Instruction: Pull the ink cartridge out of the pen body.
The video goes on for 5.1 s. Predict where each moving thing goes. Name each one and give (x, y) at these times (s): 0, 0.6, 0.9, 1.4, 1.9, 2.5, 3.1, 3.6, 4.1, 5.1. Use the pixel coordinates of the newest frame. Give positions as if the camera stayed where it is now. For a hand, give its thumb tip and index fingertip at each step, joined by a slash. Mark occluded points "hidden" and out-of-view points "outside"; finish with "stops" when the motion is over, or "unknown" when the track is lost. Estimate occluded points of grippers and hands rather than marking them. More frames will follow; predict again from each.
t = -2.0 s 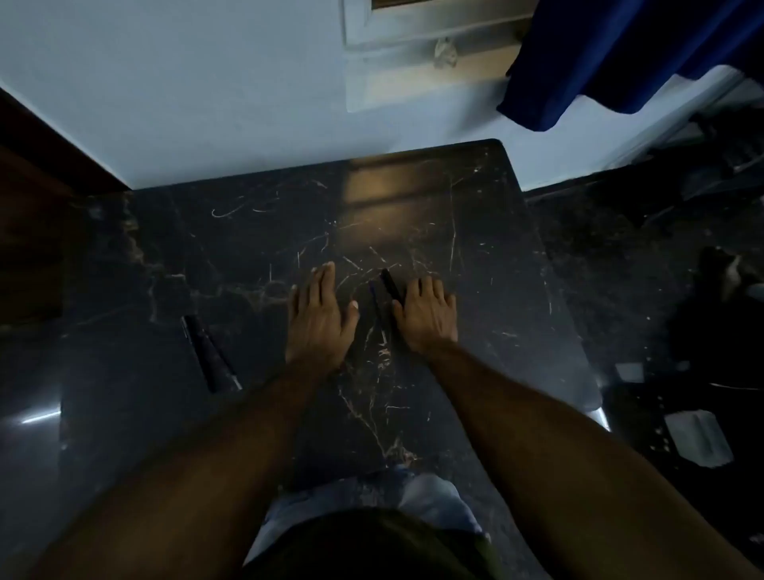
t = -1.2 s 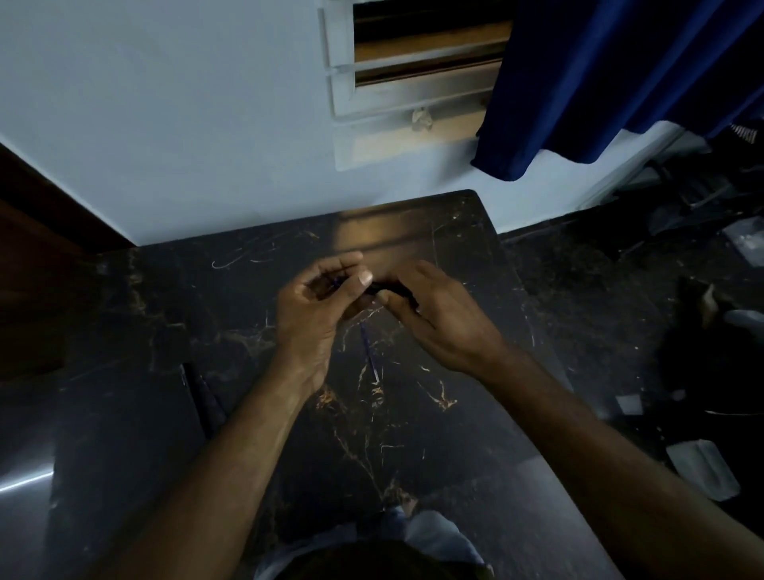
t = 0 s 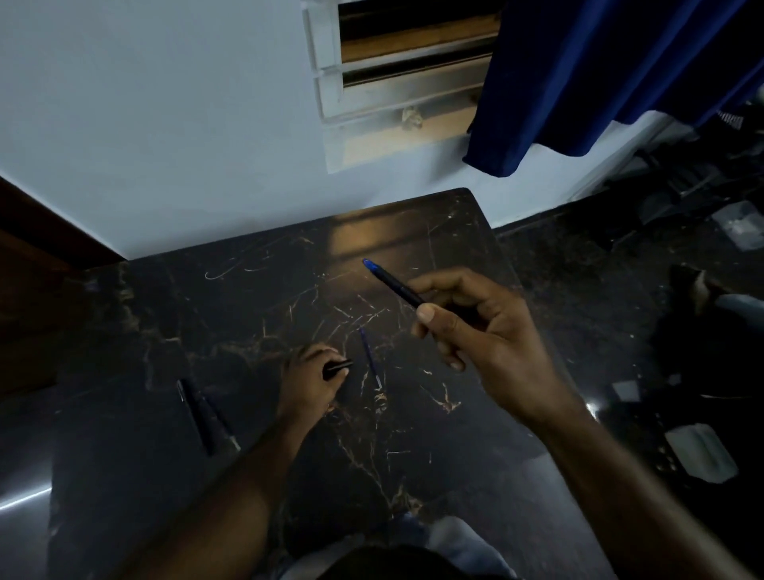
black pen body: (427, 307) (455, 288) (466, 278) (493, 256) (464, 269) (462, 275) (456, 286) (448, 264) (449, 256) (439, 284)
black pen grip with blue tip: (380, 273) (397, 273) (385, 273) (411, 262) (370, 285) (360, 286) (365, 306) (333, 285) (333, 272) (320, 250)
left hand: (344, 370)/(342, 360) (349, 325)/(333, 287) (381, 280)/(382, 255) (380, 232)/(365, 273) (370, 268)/(366, 264) (353, 287)/(365, 292) (345, 271)/(342, 345) (288, 207)/(319, 299) (293, 213)/(341, 276) (298, 241)/(303, 247)
right hand: (426, 310)/(418, 291) (457, 302)/(456, 294) (457, 281)/(463, 285) (491, 248)/(465, 254) (454, 265)/(434, 263) (456, 276)/(431, 264) (441, 284)/(421, 279) (435, 261)/(414, 258) (443, 255)/(417, 247) (437, 289)/(391, 261)

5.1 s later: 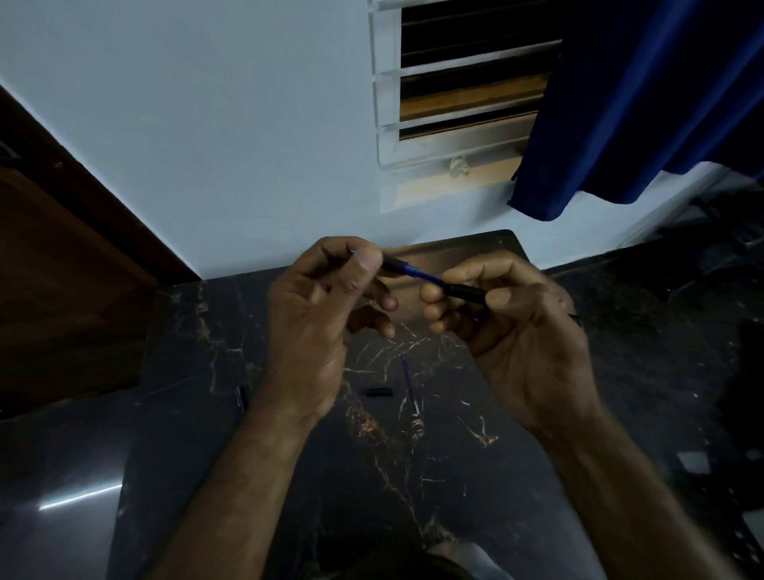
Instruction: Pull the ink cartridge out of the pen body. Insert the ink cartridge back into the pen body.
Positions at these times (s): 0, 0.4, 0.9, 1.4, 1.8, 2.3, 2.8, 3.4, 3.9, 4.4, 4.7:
black pen body: (483, 298) (502, 313) (505, 337) (503, 349) (504, 355) (493, 332) (502, 347) (516, 366) (524, 364) (547, 352) (569, 364)
black pen grip with blue tip: (393, 264) (367, 361) (390, 370) stops
blue ink cartridge: (430, 279) (455, 293) (452, 316) (451, 330) (450, 334) (439, 309) (323, 367) (369, 401) (381, 401) stops
blue ink cartridge: (408, 383) (408, 383) (408, 383) (408, 383) (408, 383) (408, 383) (408, 383) (408, 383) (408, 383) (415, 395) (420, 397)
left hand: (372, 259)/(376, 264) (365, 364)/(361, 354) (392, 373)/(391, 365) (394, 378)/(391, 364) (394, 378)/(392, 363) (428, 315)/(442, 288) (308, 359)/(313, 369) (362, 399)/(353, 398) (375, 396)/(373, 388) (409, 386)/(420, 384) (416, 389)/(419, 390)
right hand: (481, 302)/(445, 277) (509, 315)/(475, 300) (517, 339)/(479, 325) (516, 349)/(478, 335) (520, 357)/(480, 341) (500, 330)/(464, 316) (512, 344)/(480, 328) (492, 364)/(493, 352) (490, 362)/(495, 351) (512, 358)/(524, 347) (542, 372)/(546, 355)

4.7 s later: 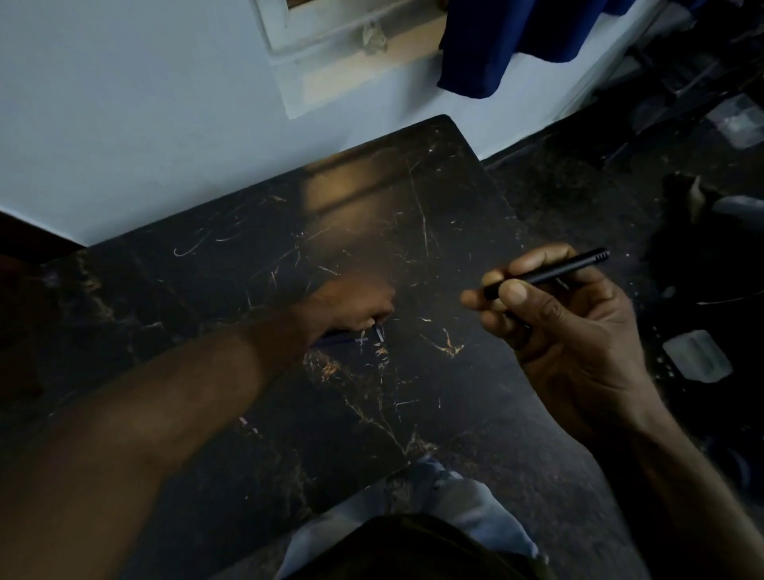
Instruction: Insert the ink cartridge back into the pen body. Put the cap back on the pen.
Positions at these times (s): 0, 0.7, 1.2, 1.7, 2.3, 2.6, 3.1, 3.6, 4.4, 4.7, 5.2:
black pen body: (547, 273) (614, 287) (568, 218) (533, 222) (468, 241) (498, 245) (527, 256) (586, 160) (562, 173) (564, 170) (509, 194)
black pen grip with blue tip: (342, 311) (342, 311) (342, 311) (342, 311) (342, 311) (342, 311) (342, 302) (371, 197) (362, 218) (364, 218) (404, 219)
blue ink cartridge: (378, 326) (420, 249) (406, 216) (406, 222) (390, 271) (428, 263) (454, 277) (481, 176) (445, 205) (445, 200) hidden
left hand: (373, 320)/(377, 320) (430, 260)/(431, 250) (415, 222)/(413, 206) (429, 220)/(427, 205) (324, 153)/(416, 144) (342, 261)/(347, 247) (345, 306)/(344, 299) (356, 210)/(363, 191) (345, 229)/(349, 205) (348, 228)/(352, 204) (374, 215)/(387, 230)
right hand: (514, 291)/(516, 266) (562, 301)/(570, 273) (527, 229)/(521, 199) (490, 239)/(484, 214) (434, 254)/(418, 239) (469, 255)/(451, 241) (498, 268)/(485, 256) (541, 173)/(526, 153) (503, 193)/(495, 173) (509, 191)/(499, 168) (467, 211)/(458, 190)

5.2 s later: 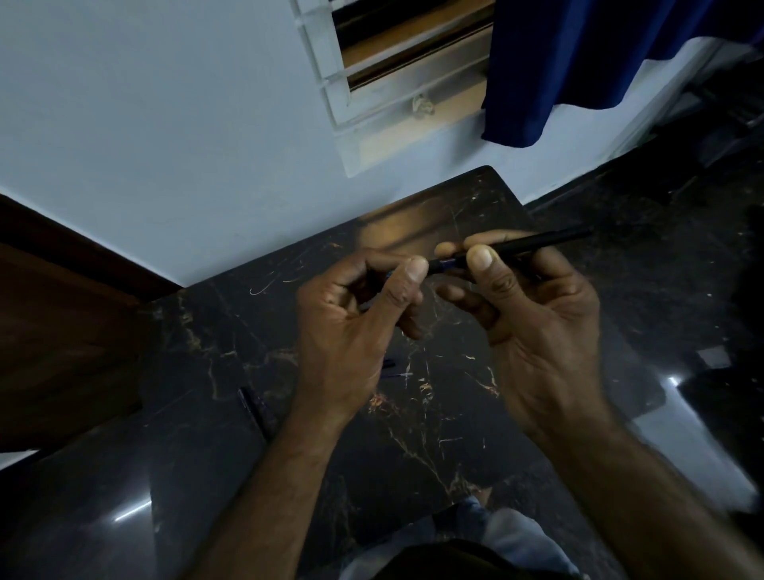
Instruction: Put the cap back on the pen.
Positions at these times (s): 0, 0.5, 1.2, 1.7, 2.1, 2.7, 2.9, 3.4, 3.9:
black pen body: (516, 246) (504, 256) (505, 256) (488, 268) (496, 264) (487, 268) (474, 274) (443, 278) (383, 287)
black pen grip with blue tip: (430, 267) (413, 270) (395, 274) (392, 266) (405, 265) (392, 276) (373, 281) (341, 283) (292, 302)
left hand: (406, 264)/(416, 275) (420, 277)/(423, 261) (395, 274)/(392, 233) (392, 277)/(385, 255) (404, 269)/(407, 260) (386, 276)/(388, 251) (391, 268)/(398, 288) (367, 288)/(375, 278) (306, 290)/(316, 295)
right hand: (481, 260)/(474, 243) (475, 264)/(463, 253) (464, 260)/(456, 253) (453, 271)/(446, 260) (464, 263)/(457, 266) (447, 268)/(446, 267) (435, 276)/(431, 271) (407, 282)/(404, 274) (354, 291)/(354, 288)

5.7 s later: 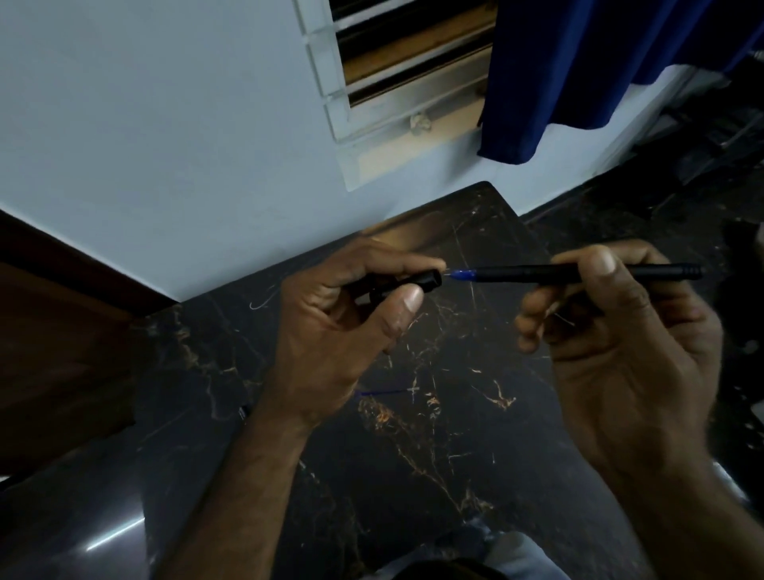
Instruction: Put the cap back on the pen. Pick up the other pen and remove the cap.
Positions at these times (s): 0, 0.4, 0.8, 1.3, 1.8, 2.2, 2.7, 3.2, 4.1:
black pen body: (585, 274) (595, 268) (535, 228) (424, 345) (412, 355) (399, 345) (402, 340) (360, 356) (360, 356)
black pen cap: (406, 285) (447, 268) (406, 316) (388, 339) (387, 353) (372, 339) (383, 335) (336, 349) (336, 349)
black pen body with white lettering: hidden hidden hidden (260, 447) (260, 447) (263, 447) (251, 459) (226, 412) (251, 437)
black pen cap with blue trim: (249, 419) (249, 419) (249, 419) (249, 419) (249, 419) (240, 418) (238, 420) (182, 397) (230, 438)
left hand: (409, 285)/(425, 263) (472, 274)/(467, 236) unknown

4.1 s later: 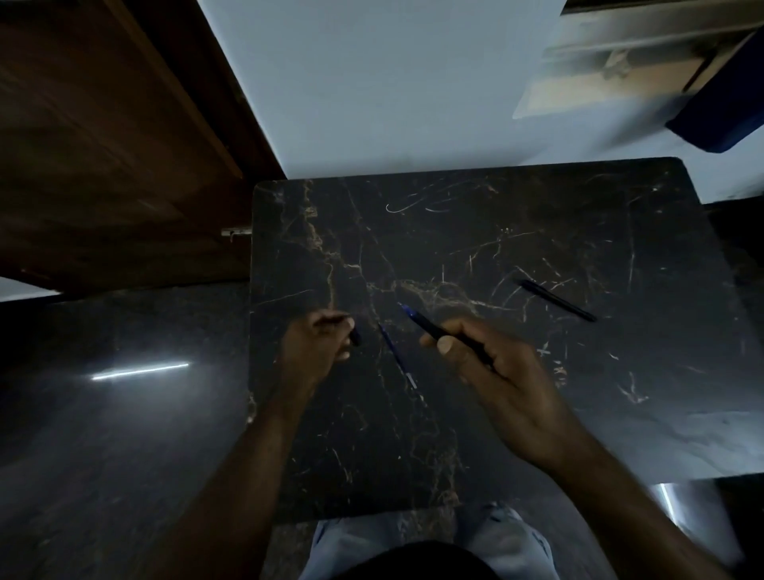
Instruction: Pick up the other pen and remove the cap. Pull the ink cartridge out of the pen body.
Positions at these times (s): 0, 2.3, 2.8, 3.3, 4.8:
black pen body with white lettering: (460, 343) (636, 242) (645, 246) (628, 242) (697, 300)
black pen cap with blue trim: (353, 334) (402, 341) stops
black pen grip with blue tip: (418, 318) (533, 226) (531, 232) (534, 223) (370, 226)
left hand: (349, 322)/(346, 318) (512, 183)/(477, 283) (488, 142)/(508, 238) (540, 208)/(530, 204) (359, 214)/(363, 232)
right hand: (445, 336)/(429, 350) (673, 237)/(648, 231) (671, 251)/(643, 232) (650, 239)/(625, 229) (613, 273)/(635, 258)

